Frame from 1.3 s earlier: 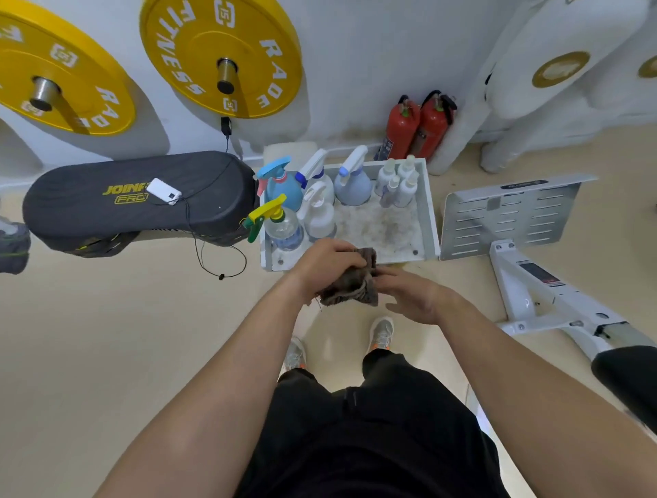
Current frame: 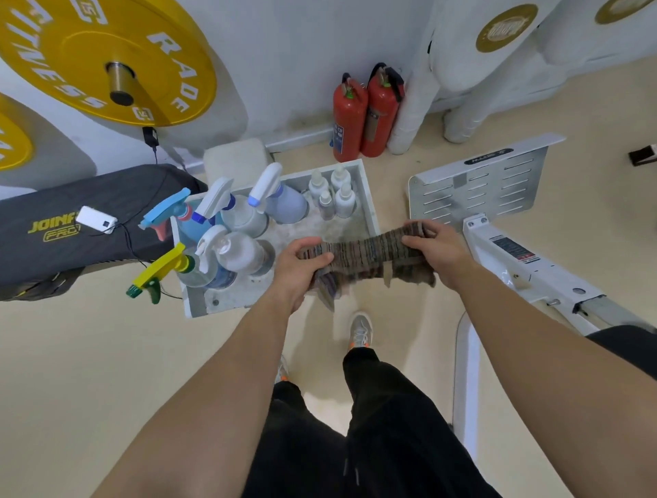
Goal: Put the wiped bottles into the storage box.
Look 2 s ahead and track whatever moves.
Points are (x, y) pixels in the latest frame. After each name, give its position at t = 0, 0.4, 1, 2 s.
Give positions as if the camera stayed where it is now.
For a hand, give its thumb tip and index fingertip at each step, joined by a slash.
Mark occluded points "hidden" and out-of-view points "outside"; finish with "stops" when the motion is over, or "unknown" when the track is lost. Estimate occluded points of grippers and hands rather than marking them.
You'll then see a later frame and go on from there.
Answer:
brown striped cloth: (370, 257) (367, 243) (363, 245) (374, 257)
left hand: (331, 256)/(322, 244) (322, 241)/(315, 234) (334, 228)/(326, 230) (358, 257)/(358, 242)
right hand: (404, 240)/(403, 230) (412, 219)/(408, 217) (389, 233)/(392, 239) (395, 250)/(382, 233)

